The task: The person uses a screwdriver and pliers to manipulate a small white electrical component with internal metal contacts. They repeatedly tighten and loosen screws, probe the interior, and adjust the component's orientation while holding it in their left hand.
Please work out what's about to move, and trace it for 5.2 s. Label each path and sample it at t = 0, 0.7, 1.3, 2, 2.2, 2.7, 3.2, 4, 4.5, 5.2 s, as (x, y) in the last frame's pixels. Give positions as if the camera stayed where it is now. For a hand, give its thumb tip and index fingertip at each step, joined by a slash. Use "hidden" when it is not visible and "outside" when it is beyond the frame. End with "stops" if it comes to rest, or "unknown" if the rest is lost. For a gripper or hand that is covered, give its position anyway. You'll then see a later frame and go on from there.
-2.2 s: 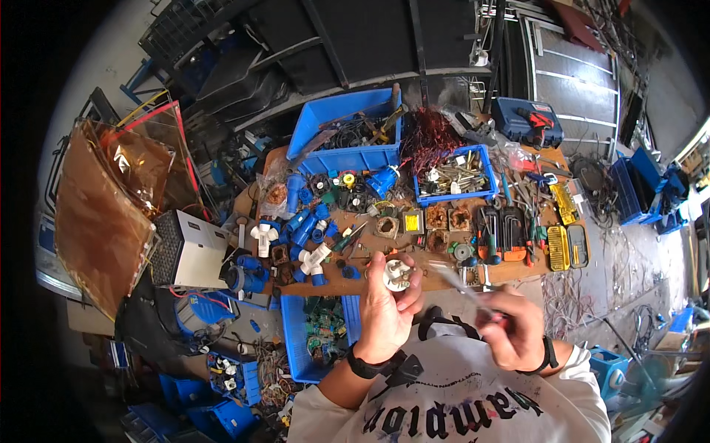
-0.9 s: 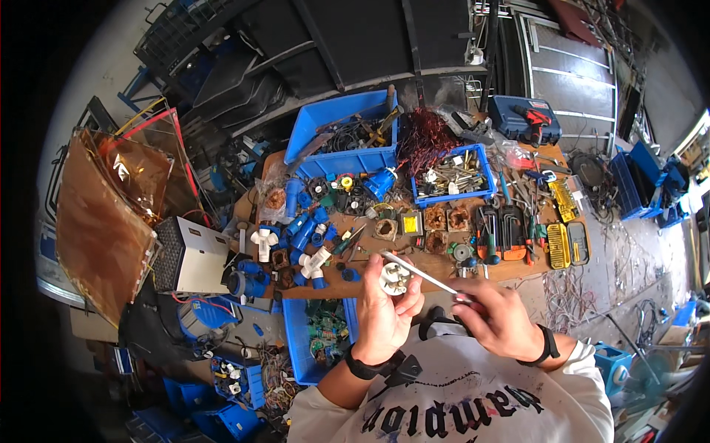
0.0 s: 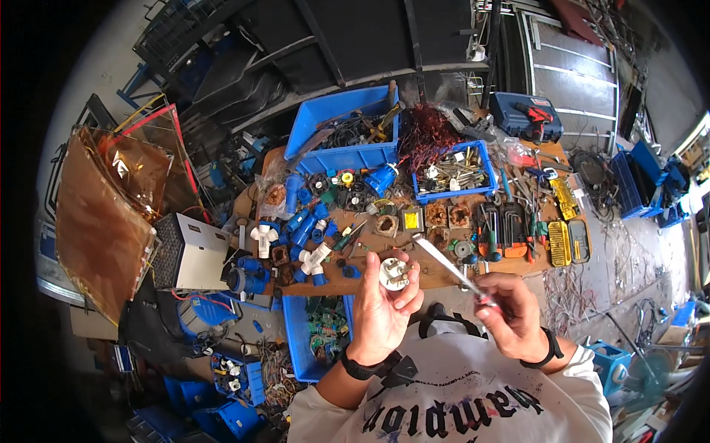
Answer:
white round plug insert with brass pins: (394, 274) (421, 271) (447, 282) (386, 246) (374, 228) (374, 223) (349, 219) (444, 257) (427, 254) (409, 247)
long screwdriver with red handle: (466, 281) (470, 266) (473, 246) (406, 206) (389, 191) (391, 194) (362, 188) (458, 240) (480, 242) (500, 280)
left hand: (363, 255)/(403, 260) (395, 273)/(426, 255) (426, 274)/(455, 268) (353, 240)/(384, 245) (300, 219)/(318, 217) (273, 200)/(287, 195) (295, 200)/(299, 215) (449, 276)/(454, 236) (440, 273)/(436, 233) (419, 269)/(425, 229)
right hand: (471, 314)/(476, 283) (465, 304)/(469, 275) (471, 282)/(467, 257) (403, 232)/(408, 235) (387, 214)/(391, 218) (385, 214)/(385, 217) (361, 206)/(362, 211) (463, 247)/(454, 257) (480, 273)/(473, 254) (520, 306)/(522, 283)

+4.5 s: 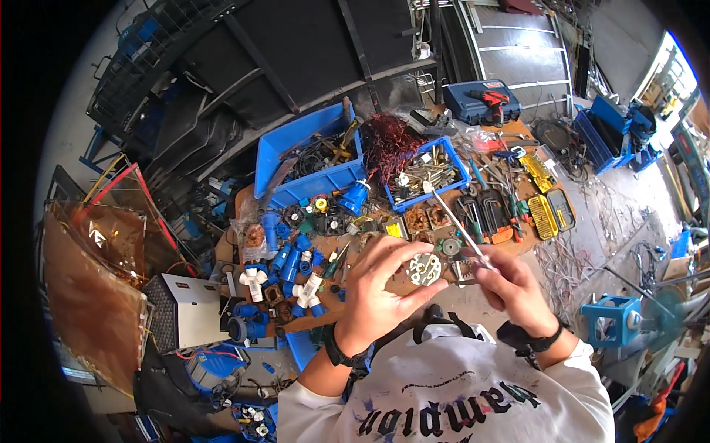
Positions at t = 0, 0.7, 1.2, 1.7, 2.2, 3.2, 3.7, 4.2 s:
white round plug insert with brass pins: (424, 269) (404, 266) (413, 280) (414, 286) (406, 294) (340, 282) (332, 243) (320, 239)
long screwdriver with red handle: (472, 244) (501, 278) (502, 287) (506, 285) (504, 298) (540, 286) (528, 320) (430, 307)
left hand: (440, 283)/(428, 247) (419, 284)/(416, 246) (424, 292)/(428, 257) (425, 300)/(428, 265) (416, 307)/(419, 275) (351, 285)/(345, 280) (329, 244)/(330, 236) (329, 251)/(324, 228)
right hand: (479, 274)/(468, 256) (526, 297)/(523, 275) (531, 301)/(523, 281) (530, 294)/(525, 278) (534, 309)/(527, 294) (549, 305)/(553, 292) (531, 341)/(540, 329) (434, 327)/(441, 311)

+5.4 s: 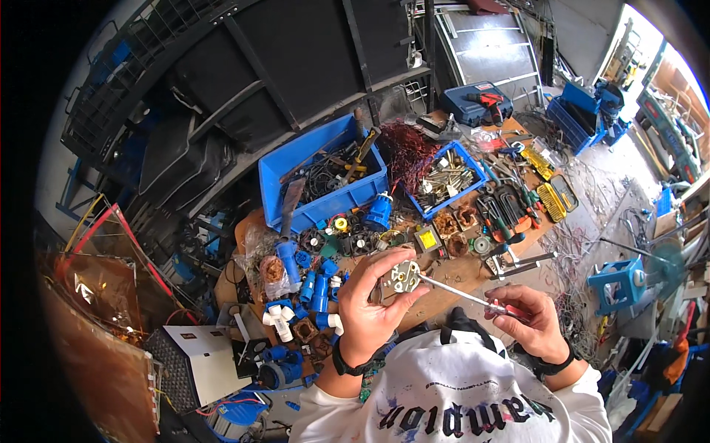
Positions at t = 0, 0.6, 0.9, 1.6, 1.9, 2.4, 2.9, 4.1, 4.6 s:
white round plug insert with brass pins: (404, 277) (405, 277) (397, 274) (402, 286) (400, 292) (386, 269) (387, 256) (400, 266) (415, 272)
long screwdriver with red handle: (479, 301) (475, 302) (505, 274) (489, 293) (490, 299) (490, 302) (494, 300) (497, 300) (477, 311)
left hand: (425, 288)/(406, 254) (420, 280)/(407, 259) (423, 279)/(395, 259) (431, 306)/(397, 262) (417, 320)/(399, 267) (356, 279)/(388, 242) (357, 256)/(380, 232) (366, 270)/(396, 244) (396, 287)/(402, 255)
right hand: (494, 320)/(490, 299) (493, 324)/(492, 296) (513, 308)/(522, 283) (500, 319)/(505, 296) (502, 323)/(506, 300) (503, 325)/(508, 304) (505, 321)/(508, 301) (509, 322)/(511, 302) (498, 332)/(495, 308)

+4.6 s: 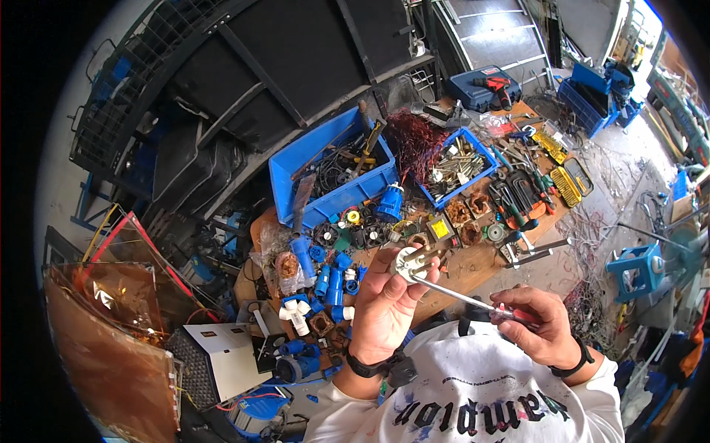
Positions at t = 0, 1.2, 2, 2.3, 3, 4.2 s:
white round plug insert with brass pins: (413, 264) (407, 276) (413, 280) (411, 280) (416, 278) (419, 278)
long screwdriver with red handle: (479, 303) (493, 311) (492, 312) (493, 307) (500, 300) (502, 297)
left hand: (392, 280)/(400, 246) (413, 296)/(398, 255) (419, 300)/(406, 257) (418, 299)/(406, 261) (424, 296)/(411, 257) (428, 296)/(415, 259)
right hand: (501, 326)/(498, 300) (512, 334)/(511, 309) (515, 329)/(505, 312) (511, 326)/(510, 301) (518, 312)/(525, 293) (522, 308)/(528, 287)

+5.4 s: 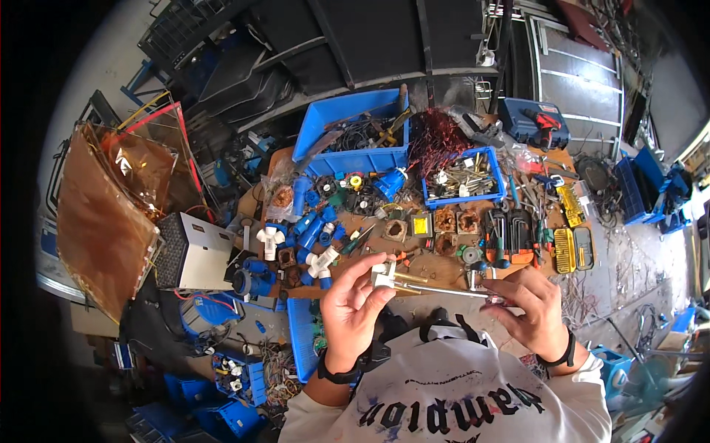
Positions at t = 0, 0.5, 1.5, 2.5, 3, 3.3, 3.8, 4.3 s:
white round plug insert with brass pins: (386, 276) (400, 283) (413, 283) (461, 309) (463, 313) (455, 310) (435, 306) (398, 287)
long screwdriver with red handle: (472, 293) (483, 304) (493, 306) (482, 318) (471, 307) (473, 308) (526, 256) (532, 272)
left hand: (393, 290)/(379, 254) (407, 299)/(394, 261) (417, 296)/(408, 261) (460, 313)/(463, 293) (467, 324)/(460, 295) (459, 320)/(450, 292) (437, 323)/(432, 288) (382, 291)/(392, 266)
right hand: (489, 310)/(491, 287) (500, 322)/(508, 299) (516, 321)/(519, 297) (490, 331)/(493, 317) (484, 326)/(489, 309) (488, 325)/(494, 310) (520, 285)/(518, 287) (527, 289)/(522, 291)

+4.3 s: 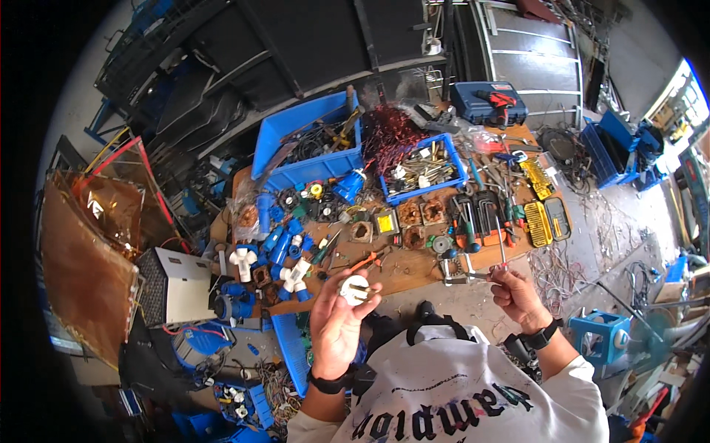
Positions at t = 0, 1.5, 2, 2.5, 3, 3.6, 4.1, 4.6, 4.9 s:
white round plug insert with brass pins: (356, 290) (349, 285) (400, 281) (414, 295) (365, 292) (334, 310) (339, 315) stops
long screwdriver with red handle: (501, 253) (528, 213) (493, 239) (466, 262) (560, 212) (500, 245) (479, 240) stops
left hand: (340, 297)/(348, 270) (332, 290)/(344, 270) (384, 286)/(392, 263) (421, 310)/(408, 277) (360, 298)/(362, 276) (326, 312)/(326, 302) (336, 314)/(327, 307) (338, 314)/(334, 308) (336, 317)/(333, 311)
right hand: (499, 270)/(495, 273) (518, 234)/(513, 225) (477, 278)/(472, 266) (441, 306)/(447, 285) (543, 226)/(543, 234) (494, 257)/(493, 256) (480, 251)/(481, 240) (479, 249)/(479, 239) (480, 249)/(482, 244)

